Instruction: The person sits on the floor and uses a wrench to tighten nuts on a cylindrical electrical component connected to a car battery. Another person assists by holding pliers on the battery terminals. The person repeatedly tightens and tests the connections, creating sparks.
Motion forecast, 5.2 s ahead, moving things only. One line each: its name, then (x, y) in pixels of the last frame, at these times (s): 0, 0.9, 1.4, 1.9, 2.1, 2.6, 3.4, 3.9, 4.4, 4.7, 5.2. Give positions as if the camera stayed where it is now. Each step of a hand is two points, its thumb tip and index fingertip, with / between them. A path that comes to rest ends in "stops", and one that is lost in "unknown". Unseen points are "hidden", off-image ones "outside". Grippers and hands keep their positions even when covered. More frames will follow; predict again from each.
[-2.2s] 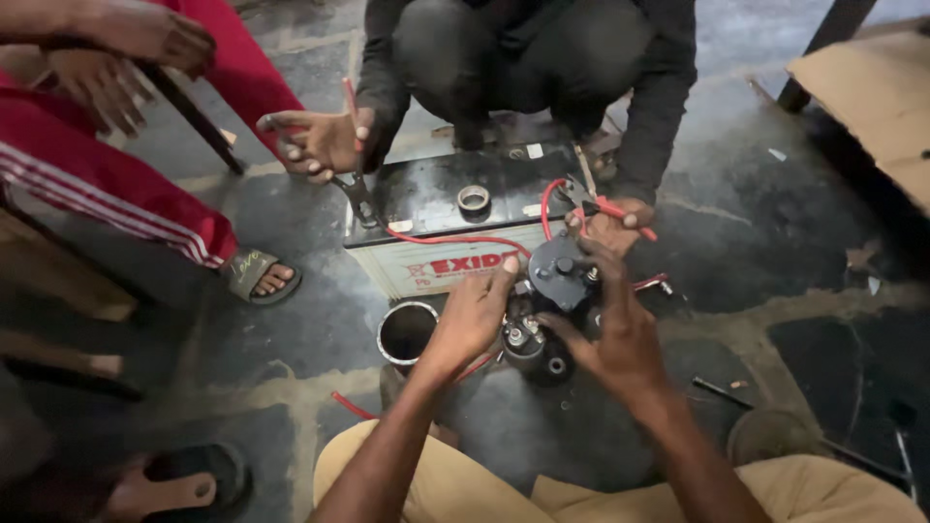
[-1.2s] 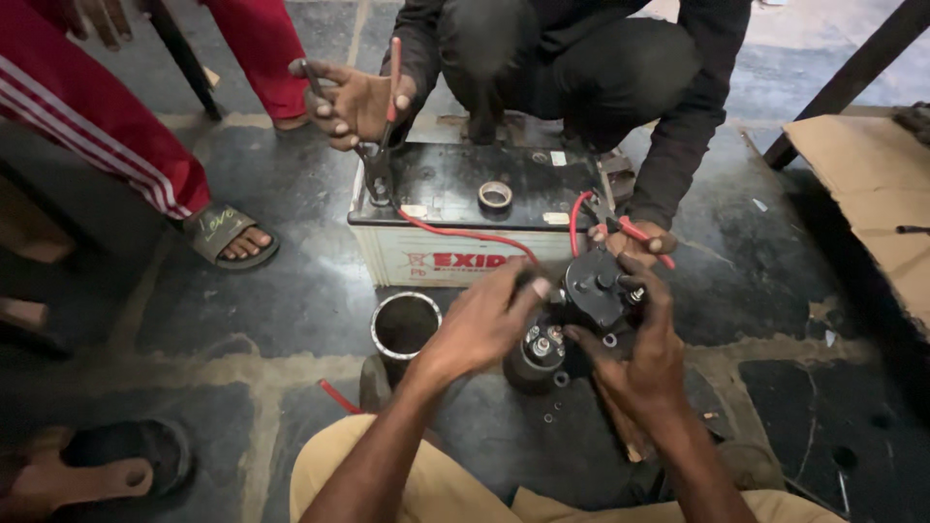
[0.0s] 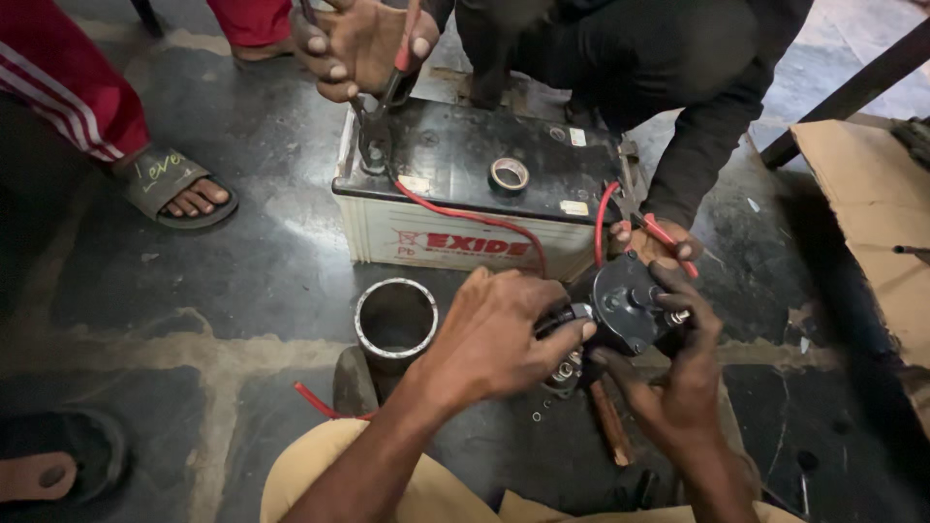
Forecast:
black cylindrical starter motor: (613, 323) (611, 323) (604, 323) (603, 319) (602, 322) (609, 318) (596, 319) (602, 315) (603, 313) (598, 312) (608, 311)
left hand: (583, 335)/(558, 315) (576, 333)/(574, 300) (558, 343)/(562, 310) (547, 340)/(555, 308) (540, 349)/(546, 320) (571, 327)/(566, 315) (549, 324)/(535, 347) (556, 322)/(544, 308) (556, 325)/(546, 299) (552, 325)/(539, 311) (565, 321)/(555, 295)
right hand: (599, 355)/(668, 290) (597, 351)/(671, 285) (590, 354)/(662, 282) (592, 358)/(656, 293) (590, 360)/(655, 296) (592, 359)/(663, 295) (581, 350)/(651, 292) stops

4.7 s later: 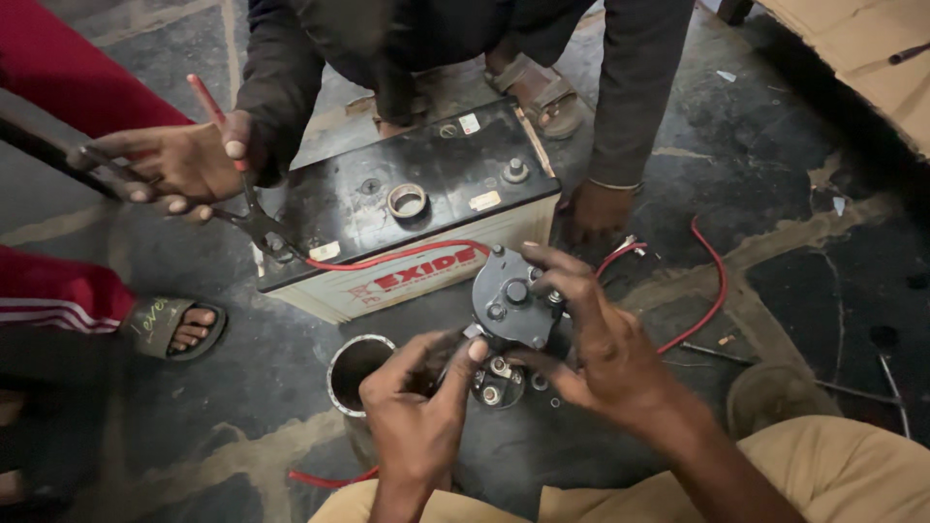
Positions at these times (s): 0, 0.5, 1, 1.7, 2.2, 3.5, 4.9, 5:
black cylindrical starter motor: (513, 317) (513, 317) (510, 318) (559, 330) (525, 341) (524, 329) (529, 317) (531, 320)
left hand: (477, 346)/(467, 334) (473, 345)/(458, 322) (465, 351)/(453, 336) (542, 311)/(491, 292) (525, 326)/(481, 247) (506, 297)/(507, 257) (509, 292)/(509, 258) (513, 293)/(511, 259)
right hand: (513, 357)/(542, 280) (509, 359)/(542, 279) (517, 363)/(539, 279) (577, 393)/(614, 313) (617, 320)/(633, 274) (591, 317)/(590, 295) (591, 305)/(596, 290) (591, 302)/(596, 288)

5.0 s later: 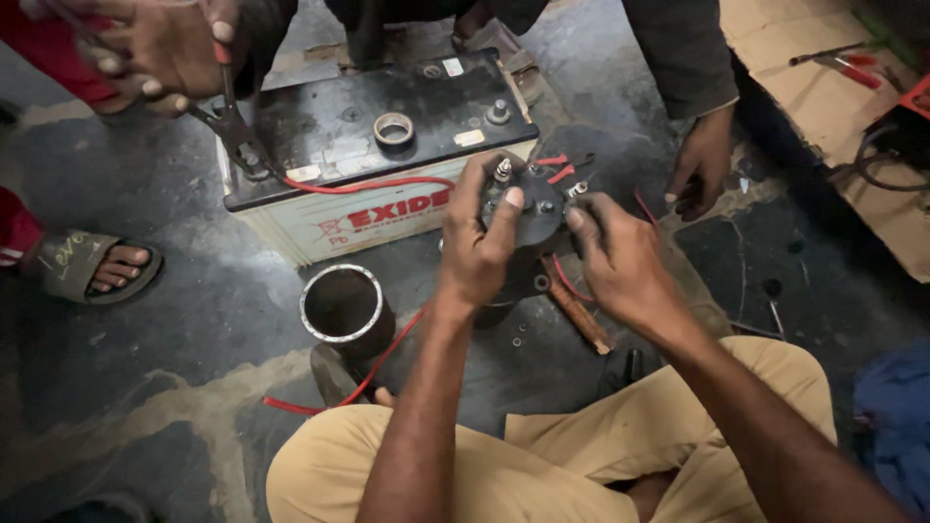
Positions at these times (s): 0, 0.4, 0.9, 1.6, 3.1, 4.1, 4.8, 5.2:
black cylindrical starter motor: (520, 228) (522, 229) (522, 229) (522, 240) (518, 245) (524, 235) (540, 233) (535, 228)
left hand: (514, 191)/(511, 163) (512, 193)/(510, 161) (513, 192)/(512, 165) (515, 198)/(522, 170) (515, 215)/(527, 167) (576, 286)/(554, 270) (517, 286)/(513, 277) (508, 280)/(501, 262)
right hand: (572, 214)/(573, 209) (571, 196)/(563, 233) (573, 213)/(577, 233) (574, 229)/(575, 232) (565, 271)/(572, 236) (597, 265)/(582, 244) (571, 289)/(565, 269) (557, 289)/(546, 255)

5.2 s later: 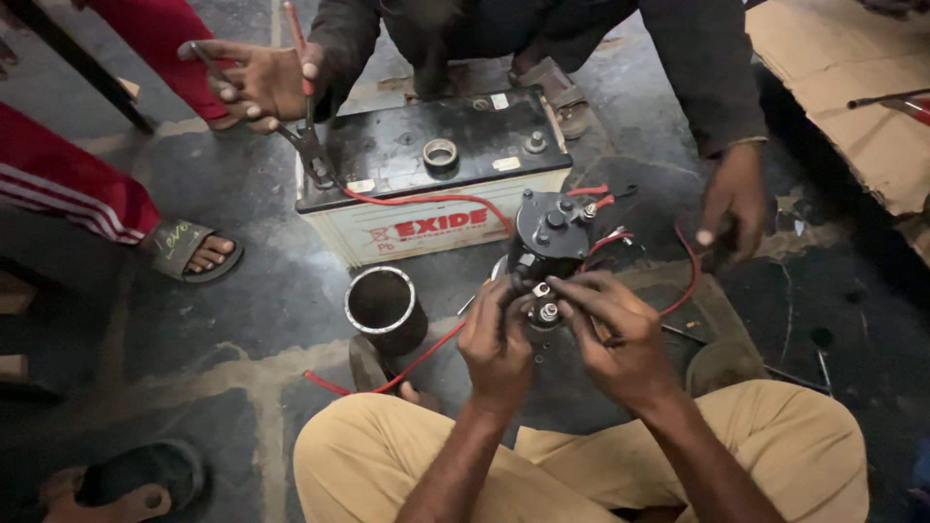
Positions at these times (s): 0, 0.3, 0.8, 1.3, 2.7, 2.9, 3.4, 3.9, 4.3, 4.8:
small metal nut: (537, 362) (537, 362) (537, 362) (537, 362) hidden hidden hidden (580, 306) (535, 283) (539, 282)
left hand: (520, 298)/(514, 281) (520, 297)/(509, 282) (522, 298)/(519, 286) (513, 311)/(511, 290) (507, 299)/(503, 258) (507, 297)/(504, 257) stops
right hand: (564, 311)/(556, 278) (560, 302)/(559, 271) (565, 310)/(551, 276) (557, 311)/(553, 283) (559, 374)/(546, 357) (554, 374)/(542, 359) (557, 380)/(545, 362) (597, 323)/(597, 301) (554, 285)/(556, 269) (560, 299)/(562, 279)

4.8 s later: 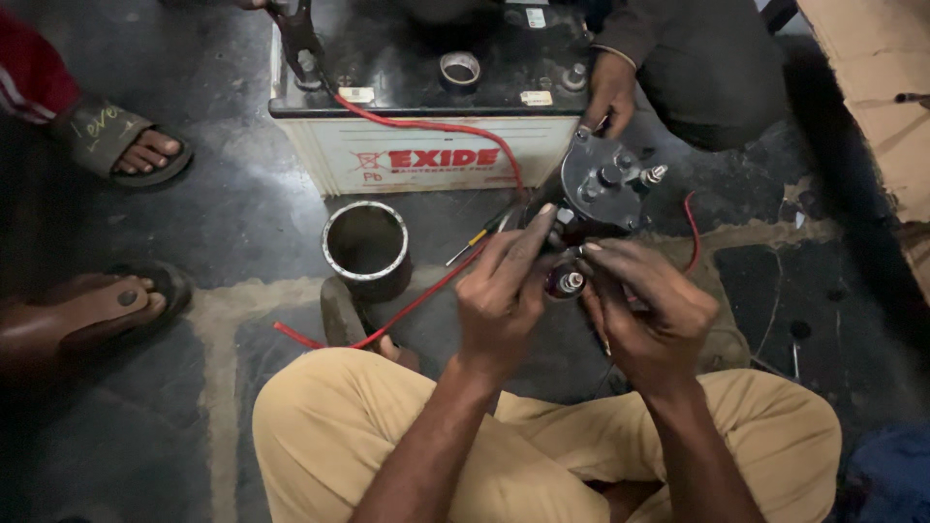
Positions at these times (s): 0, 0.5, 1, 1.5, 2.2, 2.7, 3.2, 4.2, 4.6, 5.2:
black cylindrical starter motor: (590, 206) (591, 205) (589, 206) (589, 206) (576, 212) (564, 210) (574, 208) (581, 205) (582, 207) (590, 202)
ratchet socket wrench: hidden hidden hidden hidden hidden hidden hidden (693, 288) (706, 352) (638, 253)
left hand: (543, 255)/(546, 209) (547, 255)/(547, 208) (540, 255)/(544, 207) (537, 254)/(540, 208) (525, 255)/(529, 211) (508, 249)/(517, 206) (541, 259)/(532, 200) (532, 251)/(531, 215) (542, 244)/(536, 196) (542, 239)/(540, 199)
right hand: (589, 270)/(599, 249) (584, 266)/(586, 234) (596, 271)/(602, 246) (591, 299)/(597, 260) (569, 267)/(578, 246) (563, 279)/(559, 250) (579, 213)/(588, 204) (683, 288)/(695, 270) (707, 361)/(682, 333) (643, 267)/(630, 230)

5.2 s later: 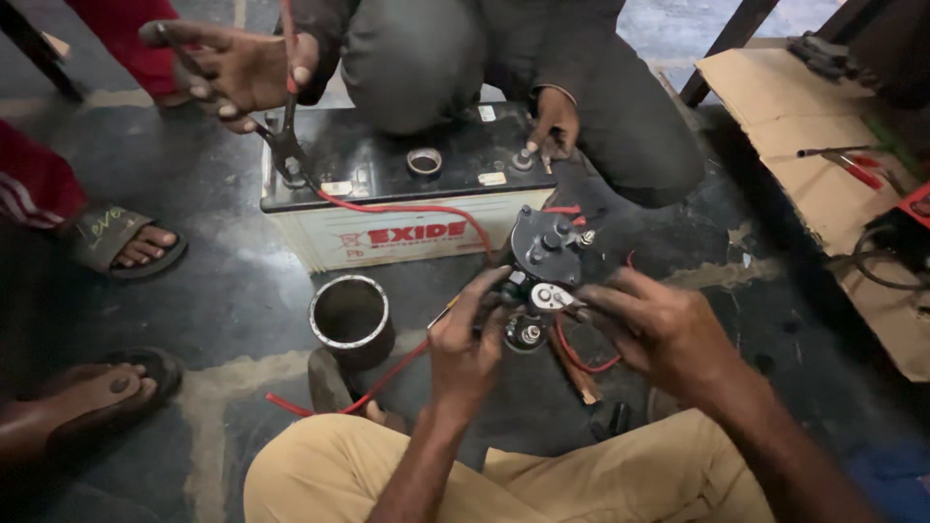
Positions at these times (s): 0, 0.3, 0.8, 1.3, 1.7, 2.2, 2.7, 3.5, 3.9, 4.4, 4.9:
ratchet socket wrench: (589, 309) (587, 329) (600, 302) (576, 344) (579, 327) (581, 315) (573, 325) (568, 307) (557, 326) (571, 316) (569, 320)
left hand: (506, 304)/(500, 269) (509, 305)/(501, 270) (507, 307)/(502, 270) (508, 308)/(500, 270) (504, 304)/(499, 269) (493, 308)/(493, 271) (491, 307)/(487, 271) (501, 316)/(527, 283) (494, 318)/(522, 285) (531, 316)/(517, 287) (516, 316)/(515, 278)
right hand: (594, 321)/(579, 290) (583, 360)/(581, 306) (627, 325)/(615, 288) (576, 376)/(585, 305) (580, 353)/(568, 308) (586, 328)/(602, 286) (602, 336)/(607, 319) (595, 350)/(556, 288) (556, 350)/(539, 288) (564, 336)/(561, 291) (562, 334)/(553, 286)

